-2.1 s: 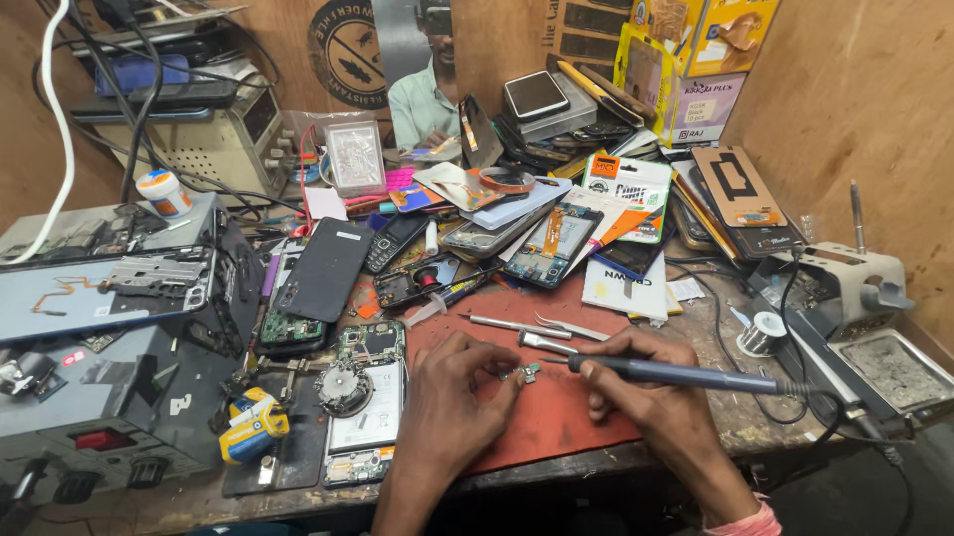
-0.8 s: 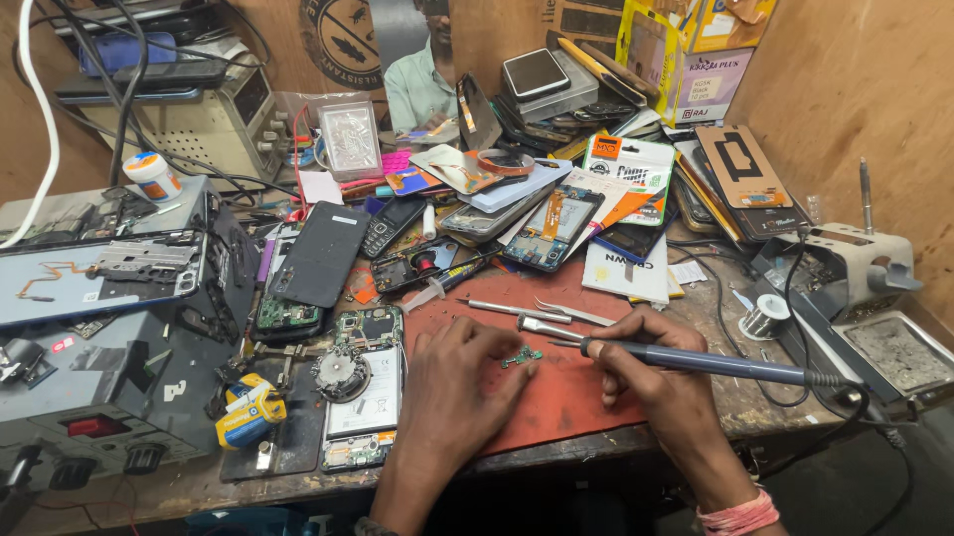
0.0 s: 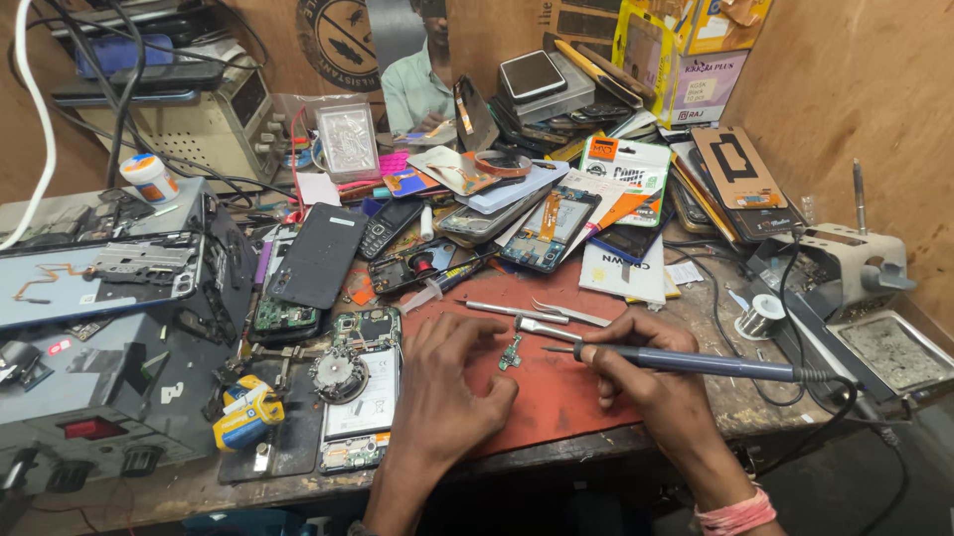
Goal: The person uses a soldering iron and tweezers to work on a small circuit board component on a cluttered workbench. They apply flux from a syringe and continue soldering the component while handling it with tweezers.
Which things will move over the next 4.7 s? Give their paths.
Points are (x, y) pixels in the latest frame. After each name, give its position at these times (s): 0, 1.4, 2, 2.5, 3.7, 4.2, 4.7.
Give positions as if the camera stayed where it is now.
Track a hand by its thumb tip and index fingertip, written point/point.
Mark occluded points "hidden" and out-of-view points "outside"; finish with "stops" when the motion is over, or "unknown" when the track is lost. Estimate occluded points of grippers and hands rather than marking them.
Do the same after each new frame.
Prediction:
blue-grey soldering iron: (687, 362) (657, 379) (664, 381) (662, 381) (657, 387) stops
left hand: (499, 379)/(502, 330) (502, 368)/(507, 356) stops
right hand: (590, 351)/(590, 348) (563, 381)/(562, 368) stops

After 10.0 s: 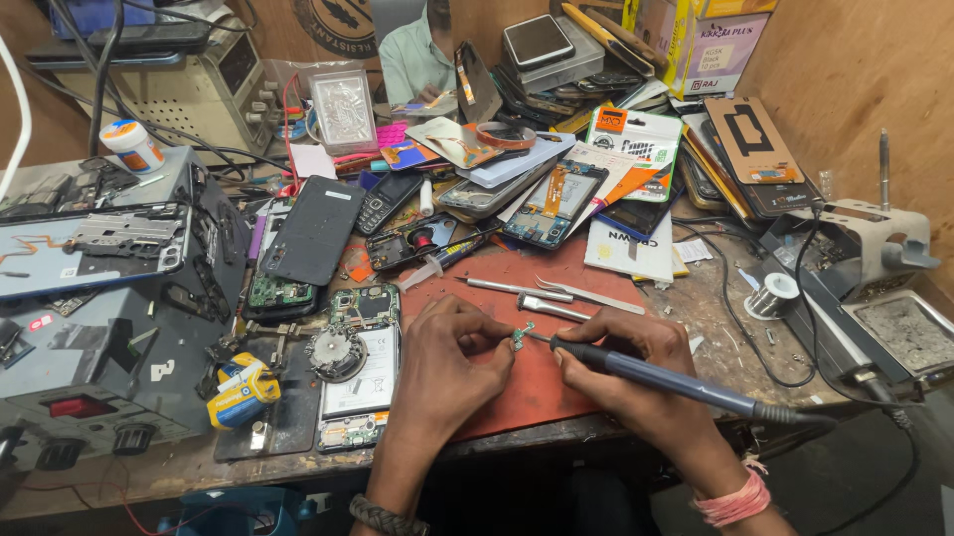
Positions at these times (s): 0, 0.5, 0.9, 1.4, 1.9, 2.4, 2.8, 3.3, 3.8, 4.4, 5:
blue-grey soldering iron: (653, 377) (640, 403) (641, 401) (642, 399) (653, 388) (650, 388) (650, 391) (653, 392) (678, 376) stops
left hand: (506, 341)/(507, 330) (505, 341)/(506, 331) (504, 341)/(507, 330) (506, 343)/(507, 330) (507, 341)/(507, 328) (506, 342)/(507, 329) (506, 343)/(507, 330) (506, 343)/(506, 330) (504, 335)/(502, 322) (454, 295)/(425, 277) (432, 258)/(418, 242)
right hand: (561, 360)/(566, 343) (557, 369)/(564, 351) (558, 370)/(565, 351) (559, 368)/(567, 349) (561, 361)/(568, 341) (562, 360)/(568, 342) (564, 360)/(568, 343) (565, 360)/(571, 344) (585, 337)/(588, 321) stops

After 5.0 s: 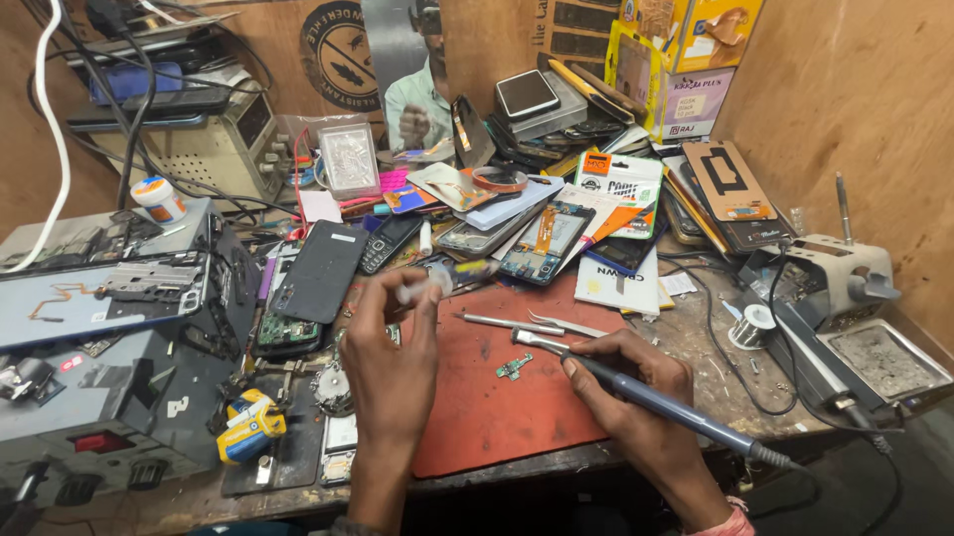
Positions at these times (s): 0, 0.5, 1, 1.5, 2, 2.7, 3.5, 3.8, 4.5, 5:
blue-grey soldering iron: (656, 402) (657, 400) (658, 398) (657, 397) (653, 398) (650, 396) (644, 391) (633, 394) (624, 398) (621, 397)
flux syringe: (437, 281) (439, 312) (467, 298) (470, 305) stops
left hand: (429, 295)/(417, 281) (446, 298)/(416, 244) (470, 288)/(424, 234) (470, 289)/(426, 249) (465, 287)/(424, 249) (469, 287)/(425, 249) (467, 290)/(425, 252) stops
right hand: (571, 365)/(577, 353) (573, 361)/(580, 351) (573, 360)/(579, 350) (569, 365)/(575, 353) (565, 368)/(570, 358) (564, 369)/(568, 357) (562, 355)/(559, 331) (555, 356)/(550, 326) (553, 365)/(542, 333) (555, 365)/(542, 335)

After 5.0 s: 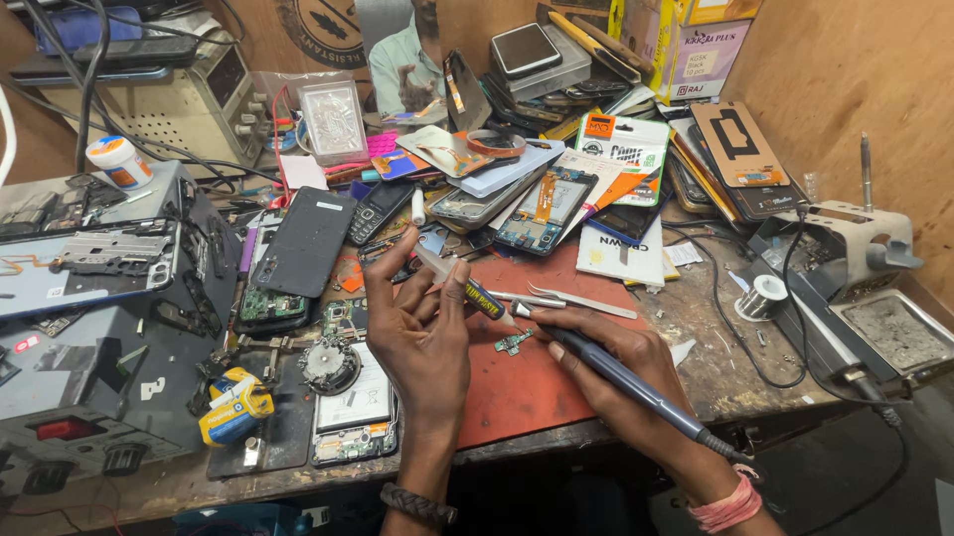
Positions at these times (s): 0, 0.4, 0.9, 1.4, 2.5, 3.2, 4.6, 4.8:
blue-grey soldering iron: (626, 380) (628, 379) (629, 379) (629, 379) (633, 379) (662, 384) (665, 371) (655, 380)
flux syringe: (467, 287) (466, 289) (465, 290) (465, 290) (464, 292) (414, 275) (425, 277) (425, 277)
left hand: (462, 270)/(415, 233) (463, 271)/(415, 232) (461, 272)/(415, 233) (460, 272)/(414, 235) (455, 272)/(406, 236) (413, 271)/(359, 261) (519, 351)/(504, 328) (516, 357)/(502, 334)
right hand: (556, 346)/(542, 314) (558, 344)/(543, 312) (559, 343)/(543, 313) (559, 343)/(543, 313) (561, 343)/(545, 313) (585, 335)/(558, 318) (579, 344)/(574, 325) (567, 357)/(573, 344)

